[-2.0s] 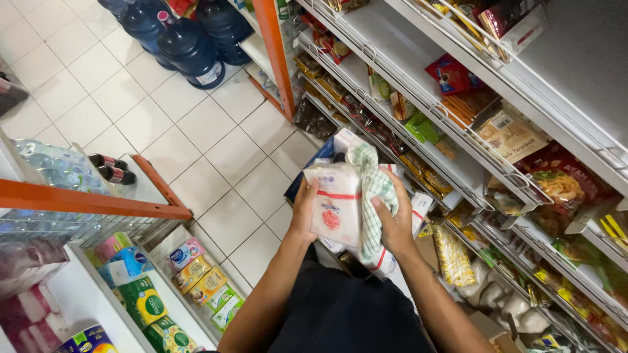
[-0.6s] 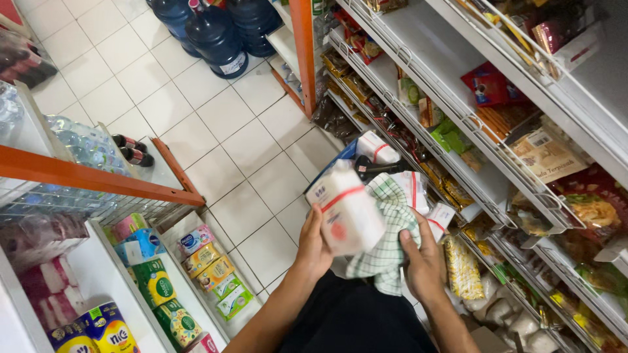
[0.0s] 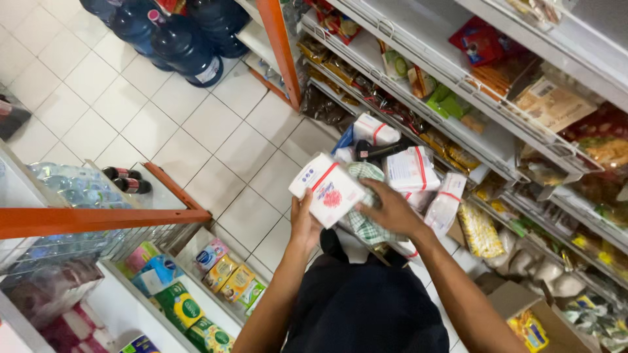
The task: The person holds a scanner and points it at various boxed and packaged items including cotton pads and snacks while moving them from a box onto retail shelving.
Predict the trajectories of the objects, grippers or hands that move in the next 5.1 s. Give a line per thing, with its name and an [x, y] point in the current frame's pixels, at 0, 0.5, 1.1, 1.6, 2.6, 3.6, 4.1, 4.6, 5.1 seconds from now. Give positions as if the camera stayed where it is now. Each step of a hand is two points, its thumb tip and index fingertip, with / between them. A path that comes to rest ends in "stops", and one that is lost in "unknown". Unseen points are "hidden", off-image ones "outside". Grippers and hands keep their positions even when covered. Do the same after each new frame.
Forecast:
white Selection cotton pad pack: [327, 189] [324, 180] [326, 180] [384, 190] [339, 196] [203, 240] [108, 300] outside outside
black handheld barcode scanner: [373, 150] [373, 150] [392, 144] [431, 183] [419, 235] [272, 283] [178, 255] [50, 293] outside
left hand: [308, 189]/[309, 183] [307, 181]/[314, 174] [307, 181]/[310, 169] [356, 206]/[382, 207] [352, 224]/[326, 207] [221, 269]/[201, 257] outside outside unknown
right hand: [356, 207]/[362, 179] [367, 153]/[372, 146] [397, 161]/[401, 158] [432, 186]/[418, 180] [411, 255]/[412, 244] [269, 303]/[274, 283] [173, 284]/[166, 257] [51, 326]/[26, 306] outside

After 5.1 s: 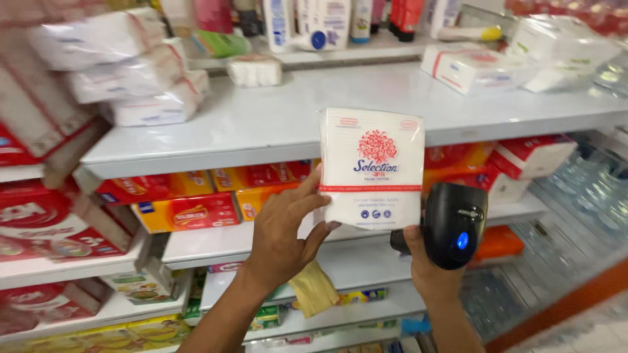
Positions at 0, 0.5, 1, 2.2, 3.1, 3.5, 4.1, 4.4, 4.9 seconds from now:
white Selection cotton pad pack: [372, 169] [252, 104] [231, 88] hidden hidden hidden hidden hidden hidden
black handheld barcode scanner: [451, 227] [302, 105] [267, 107] outside outside outside outside outside outside
left hand: [336, 225]/[322, 199] [229, 105]/[216, 88] [220, 114]/[216, 98] [483, 342]/[497, 330] outside outside outside outside outside
right hand: [406, 228]/[428, 202] [285, 127]/[305, 114] [264, 139]/[272, 115] outside/[551, 347] outside outside outside outside outside

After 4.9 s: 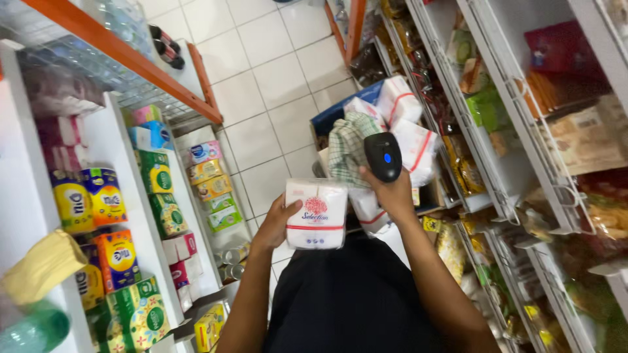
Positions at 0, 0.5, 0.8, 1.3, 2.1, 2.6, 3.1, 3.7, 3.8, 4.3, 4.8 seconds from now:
white Selection cotton pad pack: [316, 214] [303, 185] [321, 189] [339, 172] [336, 204] [300, 173] [314, 182] [353, 174] [351, 175] [312, 155] [282, 148]
green and white checked cloth: [349, 149] [342, 150] [335, 187] [350, 204] [366, 200] [335, 207] [364, 178] [361, 175] stops
black handheld barcode scanner: [383, 157] [381, 147] [348, 208] [367, 218] [402, 206] [367, 203] [391, 176] [409, 178] [405, 175] [381, 174] [335, 202]
left hand: [300, 202]/[304, 191] [284, 176]/[287, 166] [307, 178]/[323, 164] [319, 171]/[315, 153] [338, 187]/[358, 183] [303, 158]/[325, 155] [308, 160]/[329, 153] [305, 171]/[316, 153] [339, 198]/[320, 154] [321, 189]/[294, 146] [305, 183]/[271, 150]
right hand: [360, 172]/[368, 169] [361, 166]/[372, 152] [336, 223]/[346, 195] [365, 229]/[377, 203] [377, 222]/[381, 199] [347, 225]/[357, 203] [378, 190]/[393, 171] [381, 190]/[394, 167] [378, 188]/[391, 164] [364, 189]/[366, 184] [324, 222]/[328, 218]

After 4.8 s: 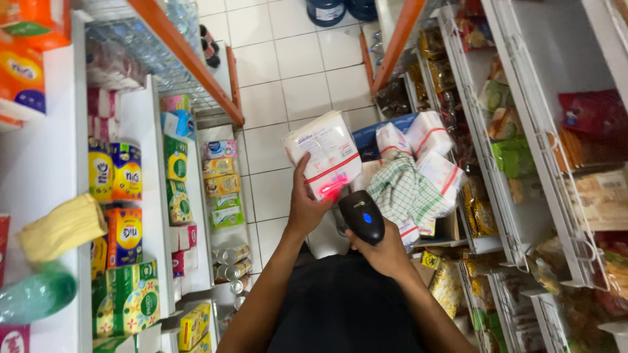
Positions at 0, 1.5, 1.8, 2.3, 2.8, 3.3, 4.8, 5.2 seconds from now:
white Selection cotton pad pack: [324, 155] [99, 126] outside hidden hidden hidden hidden hidden
green and white checked cloth: [403, 192] hidden hidden hidden hidden hidden [411, 156] [396, 158]
black handheld barcode scanner: [362, 217] [198, 105] [67, 47] outside hidden hidden [423, 196] [413, 187]
left hand: [336, 193]/[310, 155] [108, 192]/[62, 176] outside unknown
right hand: [348, 233]/[352, 230] [184, 120]/[186, 107] [51, 81]/[41, 54] outside unknown

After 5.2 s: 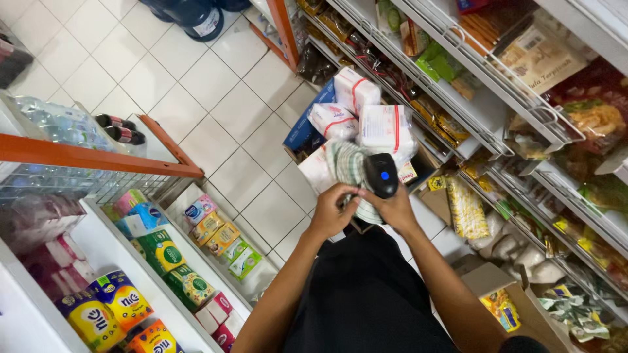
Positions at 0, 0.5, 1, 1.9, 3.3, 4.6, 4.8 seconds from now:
white Selection cotton pad pack: [318, 168] [330, 163] [324, 188] [294, 207] [345, 187] [401, 168] [386, 163]
green and white checked cloth: [349, 175] [374, 175] [346, 175] [311, 226] [377, 176] [425, 203] [425, 203]
black handheld barcode scanner: [381, 176] [416, 172] [372, 173] [337, 218] [406, 169] [442, 148] [427, 172]
left hand: [359, 201]/[358, 192] [336, 188]/[323, 150] [337, 211]/[324, 177] [291, 216]/[280, 203] [329, 200]/[346, 181] [395, 178]/[343, 154] [387, 177]/[338, 154]
right hand: [361, 192]/[366, 183] [393, 186]/[402, 164] [356, 190]/[363, 170] [331, 241]/[332, 215] [390, 190]/[393, 180] [426, 170]/[429, 153] [422, 196]/[419, 184]

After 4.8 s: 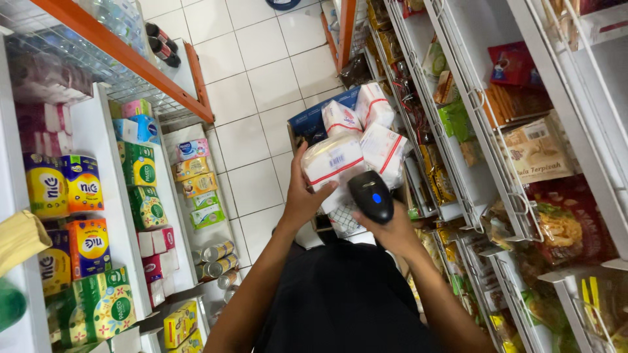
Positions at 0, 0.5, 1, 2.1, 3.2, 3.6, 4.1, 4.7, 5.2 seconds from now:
white Selection cotton pad pack: [335, 167] [291, 164] [177, 206] hidden hidden hidden hidden hidden hidden
green and white checked cloth: [344, 218] [344, 218] [344, 218] hidden hidden hidden hidden [309, 190] [327, 217]
black handheld barcode scanner: [371, 197] [335, 198] [249, 157] hidden hidden hidden outside [352, 179] [354, 210]
left hand: [336, 184]/[306, 144] [301, 187]/[266, 151] [190, 230]/[161, 210] unknown
right hand: [355, 215]/[360, 205] [322, 219]/[325, 209] [244, 160]/[239, 157] unknown

